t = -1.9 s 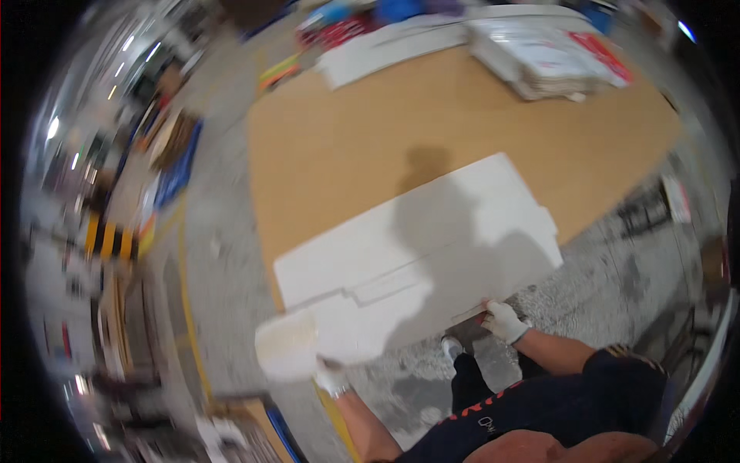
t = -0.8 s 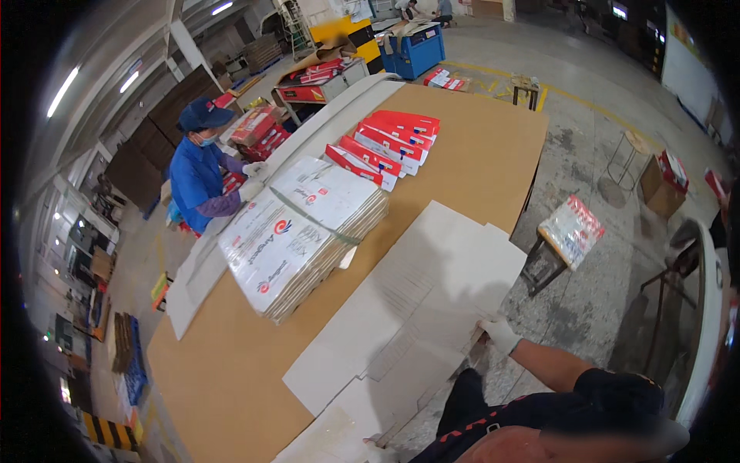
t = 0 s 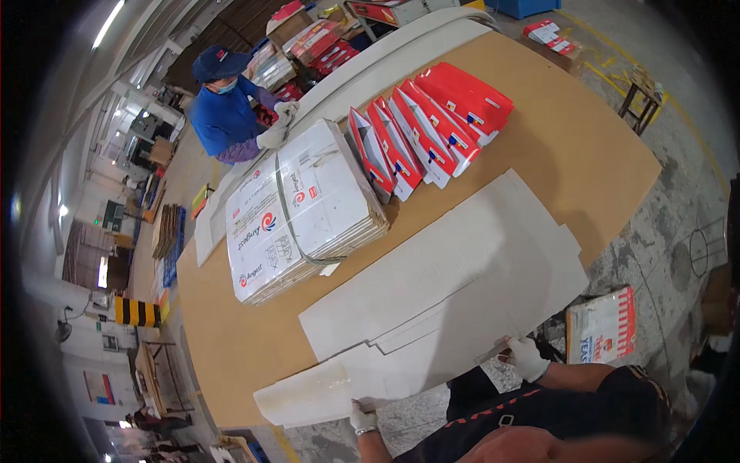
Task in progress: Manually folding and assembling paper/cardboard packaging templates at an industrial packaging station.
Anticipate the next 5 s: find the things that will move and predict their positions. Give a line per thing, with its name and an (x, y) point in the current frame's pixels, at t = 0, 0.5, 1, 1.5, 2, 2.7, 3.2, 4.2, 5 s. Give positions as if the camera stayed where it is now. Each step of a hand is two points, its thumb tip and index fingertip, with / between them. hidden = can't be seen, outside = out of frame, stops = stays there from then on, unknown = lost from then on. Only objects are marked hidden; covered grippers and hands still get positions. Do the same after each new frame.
stack of white cardboard blanks: (439, 295) (429, 312) (428, 314) (426, 315) (444, 300) (444, 300) (444, 300) (444, 300) (420, 319)
pile of folded red cartons: (428, 127) (428, 127) (428, 127) (428, 127) (428, 127) (392, 144) (390, 157) stops
left hand: (350, 401)/(355, 398) (364, 395)/(362, 397) (367, 392)/(369, 394) (361, 421)/(364, 416) (437, 289)/(412, 285) (424, 170)/(401, 154) (477, 252)/(452, 230) (416, 321)/(404, 340) (356, 407)/(366, 409)
right hand: (508, 338)/(501, 340) (525, 324)/(519, 327) (525, 325)/(518, 329) (571, 244)/(565, 240) (549, 124)/(552, 117) (408, 152)/(416, 129) (506, 142)/(494, 123) (586, 168)/(585, 151) (557, 187)/(547, 172)

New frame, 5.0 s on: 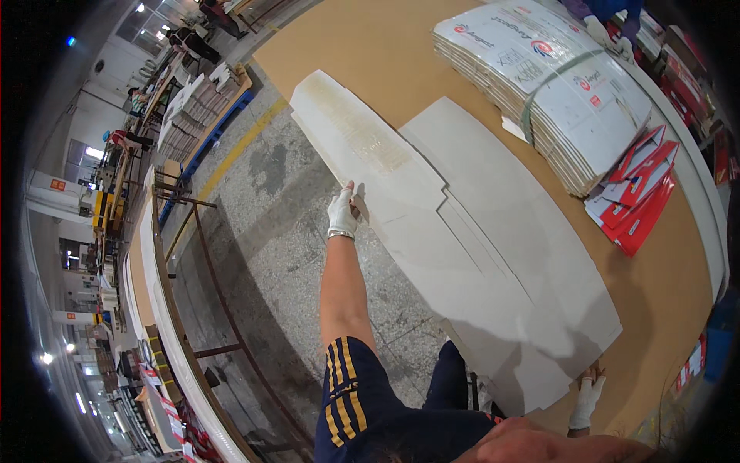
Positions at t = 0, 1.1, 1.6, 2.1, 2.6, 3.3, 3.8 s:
stack of white cardboard blanks: (474, 237) (457, 234) (454, 236) (463, 253) (466, 226) (467, 207) (467, 207)
left hand: (349, 180)/(348, 191) (339, 179)/(330, 182) (364, 300)/(358, 292) (439, 388)/(452, 380) (488, 400)/(494, 389) (490, 370)/(495, 370) (496, 370)/(499, 374)
right hand: (588, 373)/(601, 361) (572, 351)/(600, 327) (506, 399)/(501, 365) (506, 392)/(501, 367) (519, 373)/(515, 364) (496, 390)/(512, 364) (558, 375)/(558, 360)

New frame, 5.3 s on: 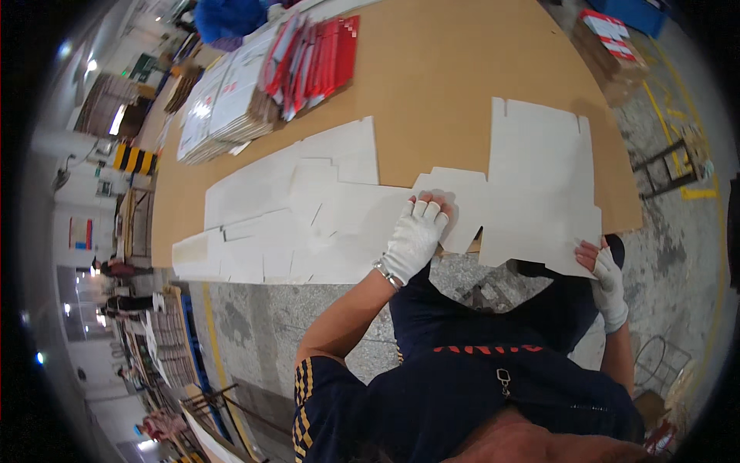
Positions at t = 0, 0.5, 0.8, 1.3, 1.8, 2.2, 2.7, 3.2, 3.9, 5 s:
red and white carton blank: (486, 208) (505, 204) (505, 192) (531, 214) (506, 181) (524, 172) (528, 177) (539, 180) (545, 173) (544, 170)
left hand: (433, 233)/(445, 205) (471, 222)/(472, 208) (511, 215)/(509, 197) (548, 262)/(560, 228) (486, 276)/(487, 238) (444, 246)/(447, 239) (479, 253)/(462, 203) (417, 228)/(370, 201) (477, 237)/(480, 195) (495, 206)/(486, 171)
right hand: (589, 266)/(581, 256) (595, 255)/(619, 219) (592, 220)/(624, 195) (557, 254)/(548, 251) (573, 213)/(566, 188) (588, 213)/(582, 186) (523, 257)/(516, 221) (526, 258)/(522, 220) (537, 232)/(519, 212) (538, 248)/(523, 226)

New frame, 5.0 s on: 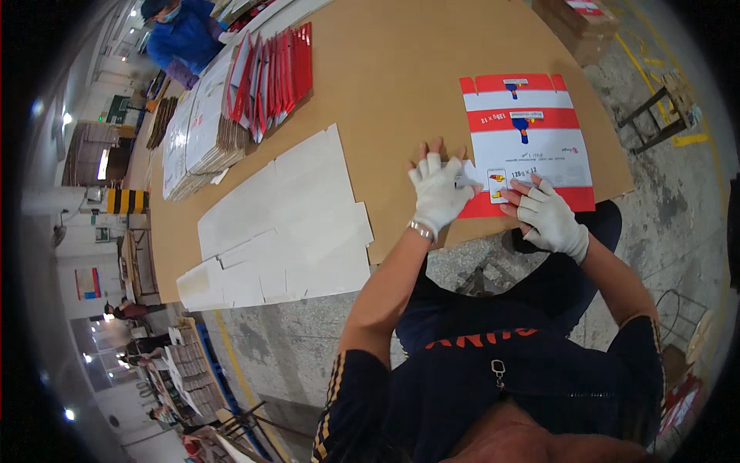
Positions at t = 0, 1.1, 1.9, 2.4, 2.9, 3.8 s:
red and white carton blank: (520, 148) (385, 70) (324, 58) stops
red and white carton blank: hidden hidden (303, 237) (320, 224) (491, 189) (546, 177)
left hand: (477, 193)/(462, 158) (278, 107)/(294, 96) (332, 270)/(314, 257) (330, 269)/(305, 247) (436, 227)/(435, 213) (517, 238)/(524, 193)
right hand: (527, 228)/(508, 209) (453, 63)/(445, 52) (393, 264)/(373, 267) (434, 193)/(419, 195) (594, 231)/(591, 219) (523, 237)/(520, 228)

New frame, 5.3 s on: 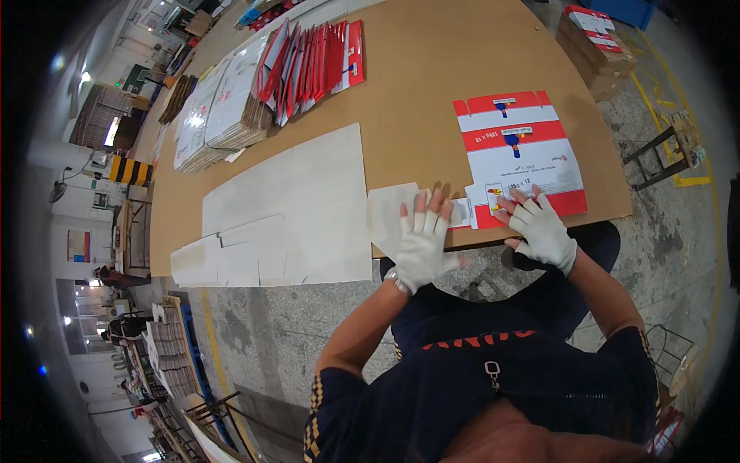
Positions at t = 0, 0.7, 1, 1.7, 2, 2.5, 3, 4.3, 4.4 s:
red and white carton blank: (511, 171) (520, 169) (526, 168) (528, 165) (528, 161) (531, 173) (400, 59) (361, 52) (361, 52)
red and white carton blank: hidden hidden hidden hidden hidden hidden (328, 233) (491, 198) (493, 199)
left hand: (458, 250)/(443, 199) (412, 199)/(396, 193) (459, 232)/(460, 191) (468, 237)/(470, 197) (478, 228)/(476, 191) (499, 254)/(492, 217) (389, 279)/(366, 250) (442, 223)/(441, 214) (444, 220)/(441, 210)
right hand: (511, 245)/(500, 213) (515, 244)/(505, 215) (526, 225)/(503, 207) (517, 245)/(504, 223) (522, 247)/(507, 223) (531, 263)/(532, 247) (455, 63)/(453, 61) (583, 231)/(582, 216) (582, 235)/(583, 219)

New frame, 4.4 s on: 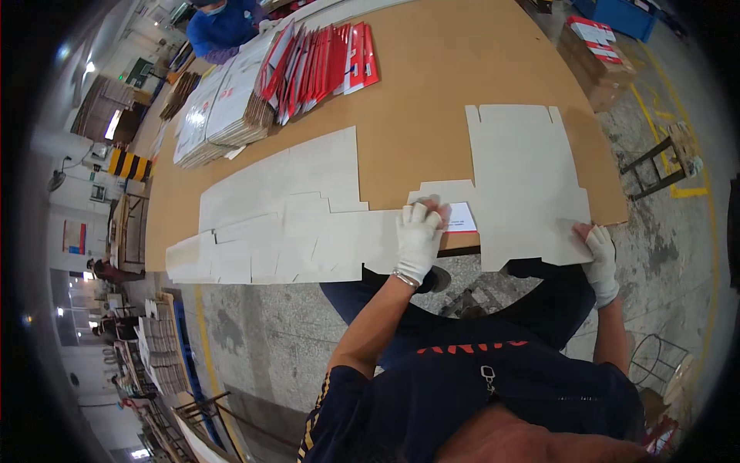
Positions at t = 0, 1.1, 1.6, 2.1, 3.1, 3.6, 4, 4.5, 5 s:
red and white carton blank: (491, 206) (538, 213) (485, 171) (490, 178) (508, 178) stops
left hand: (442, 226)/(440, 216) (525, 277)/(532, 221) (407, 265)/(417, 250) (443, 244)/(430, 202) (422, 229)/(413, 198) (454, 238)/(454, 201) (453, 241)/(456, 204) (454, 240)/(454, 203) (464, 186)/(440, 156)
right hand: (579, 244)/(580, 228) (573, 228)/(580, 213) (553, 203)/(543, 179) (514, 244)/(501, 211) (510, 233)/(489, 212) (503, 237)/(485, 219) (500, 245)/(485, 228) (503, 249)/(491, 233) (513, 278)/(512, 255)

